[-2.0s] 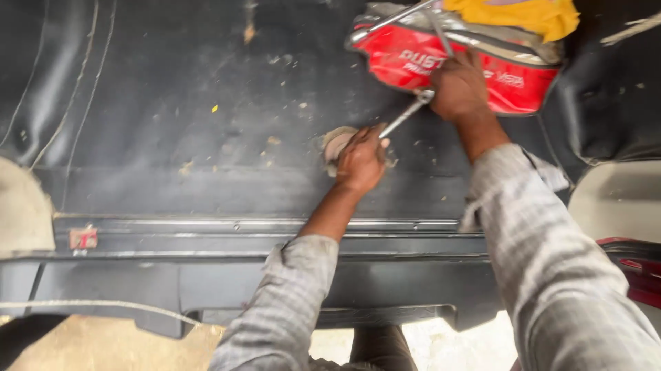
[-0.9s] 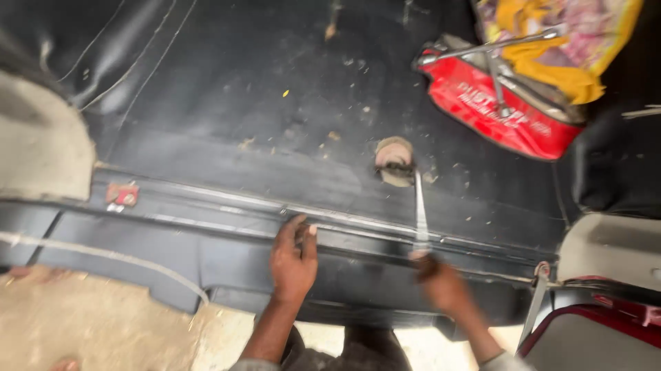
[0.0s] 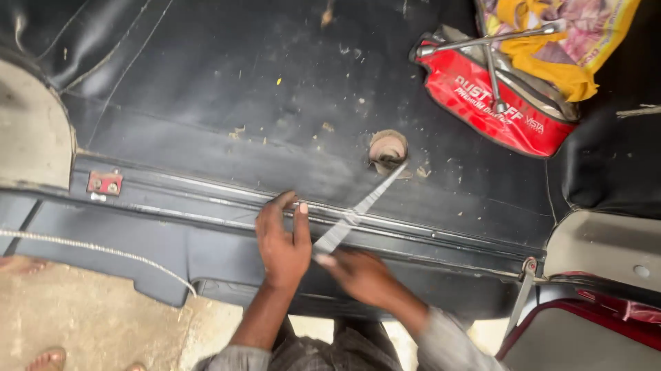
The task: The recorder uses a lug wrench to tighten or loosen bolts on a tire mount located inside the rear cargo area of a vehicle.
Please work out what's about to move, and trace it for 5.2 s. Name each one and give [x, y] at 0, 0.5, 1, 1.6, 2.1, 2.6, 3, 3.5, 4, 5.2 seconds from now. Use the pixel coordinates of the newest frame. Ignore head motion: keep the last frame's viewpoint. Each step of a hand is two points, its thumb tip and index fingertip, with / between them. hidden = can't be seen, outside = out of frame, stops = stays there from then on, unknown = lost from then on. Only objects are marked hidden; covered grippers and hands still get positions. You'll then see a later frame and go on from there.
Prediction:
L-shaped steel lug wrench: [359, 209] [448, 168] [357, 104] [338, 170] [440, 201] [451, 124] [339, 178] [432, 209] [454, 130] [402, 90]
left hand: [303, 211]/[290, 197] [284, 215]/[266, 195] [282, 230]/[263, 205] [281, 231]/[262, 207] [282, 232]/[264, 206] [282, 228]/[263, 204] [287, 228]/[266, 204] [309, 218]/[297, 193] stops
right hand: [338, 259]/[336, 251] [452, 159]/[468, 176] [321, 103]/[323, 76] [296, 196]/[316, 199] [430, 220]/[436, 220] [441, 97]/[453, 94] [312, 212]/[319, 204] [419, 225]/[421, 221] [436, 107]/[451, 104] [376, 83]/[392, 89]

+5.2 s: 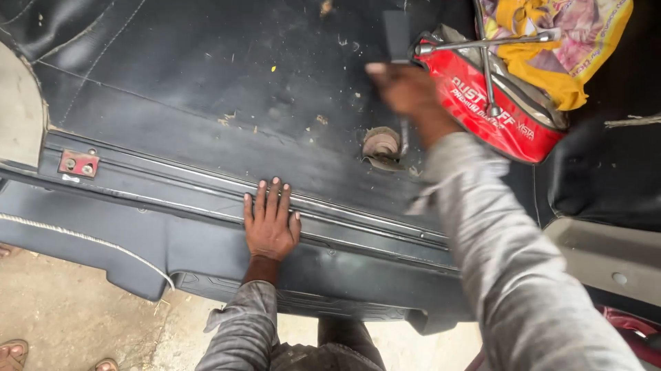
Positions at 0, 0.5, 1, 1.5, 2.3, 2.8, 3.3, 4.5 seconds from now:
L-shaped steel lug wrench: [400, 85] [334, 142] [423, 207] [456, 146] [422, 208] [448, 141] [370, 84] [336, 127]
right hand: [373, 75]/[389, 83] [293, 178]/[303, 173] [427, 211]/[435, 219] [448, 129]/[464, 138] [414, 216]/[425, 220] [439, 115]/[464, 123] [341, 86]/[362, 97] [309, 116]/[325, 122]

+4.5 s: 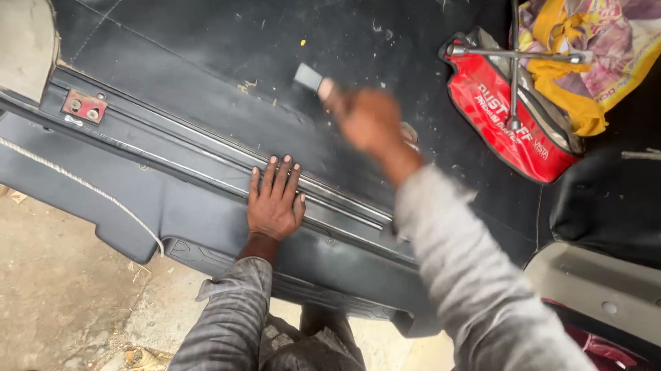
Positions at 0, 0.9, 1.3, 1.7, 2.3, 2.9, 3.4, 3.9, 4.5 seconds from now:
L-shaped steel lug wrench: [357, 111] [461, 155] [393, 82] [356, 187] [410, 209] [415, 208] [458, 157] [457, 112] [382, 77]
right hand: [333, 95]/[345, 106] [455, 142]/[467, 154] [367, 66]/[379, 66] [340, 203]/[346, 219] [393, 198]/[405, 202] [399, 186]/[410, 199] [454, 149]/[469, 164] [432, 79]/[450, 82] [424, 77]/[436, 82]

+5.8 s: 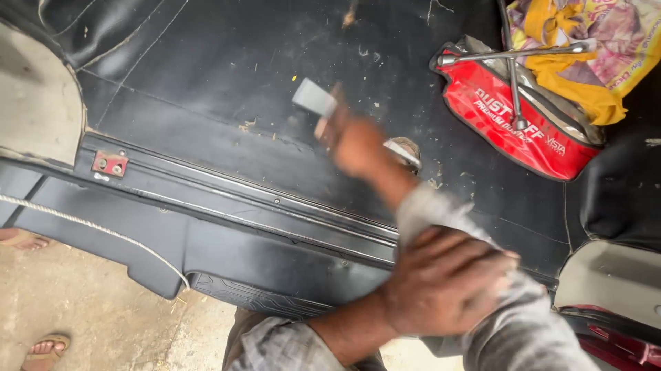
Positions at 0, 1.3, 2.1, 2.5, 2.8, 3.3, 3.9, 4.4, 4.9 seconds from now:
L-shaped steel lug wrench: [357, 127] [441, 230] [430, 229] [386, 95] [478, 182] [362, 115] [350, 135] [395, 100] [414, 225]
left hand: [490, 277]/[495, 250] [340, 257]/[332, 225] [342, 252]/[336, 219] [340, 253]/[333, 220] [341, 254]/[336, 221] [342, 253]/[335, 220] [342, 254]/[338, 220] [345, 253]/[339, 220] [316, 289]/[314, 271]
right hand: [329, 126]/[356, 86] [433, 245]/[457, 228] [431, 230]/[418, 239] [345, 92]/[362, 69] [479, 166]/[493, 175] [331, 111]/[360, 88] [328, 172]/[353, 124] [393, 136]/[389, 112] [399, 208]/[428, 176]

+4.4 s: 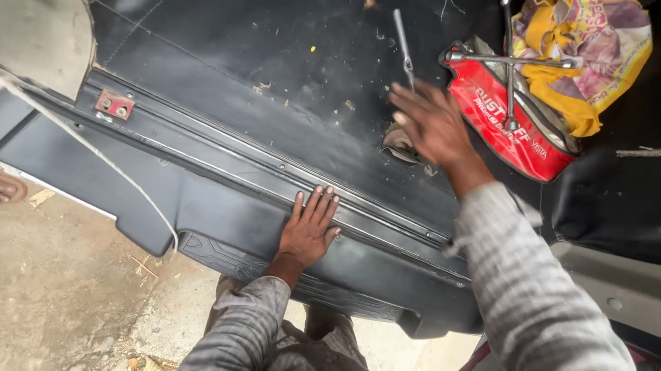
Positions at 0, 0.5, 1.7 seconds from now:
L-shaped steel lug wrench: [411, 80] [411, 205] [404, 108]
left hand: [340, 229]/[337, 197] [309, 261]/[308, 243] [231, 305]/[228, 292]
right hand: [403, 116]/[401, 94] [399, 188]/[427, 162] [388, 230]/[408, 218]

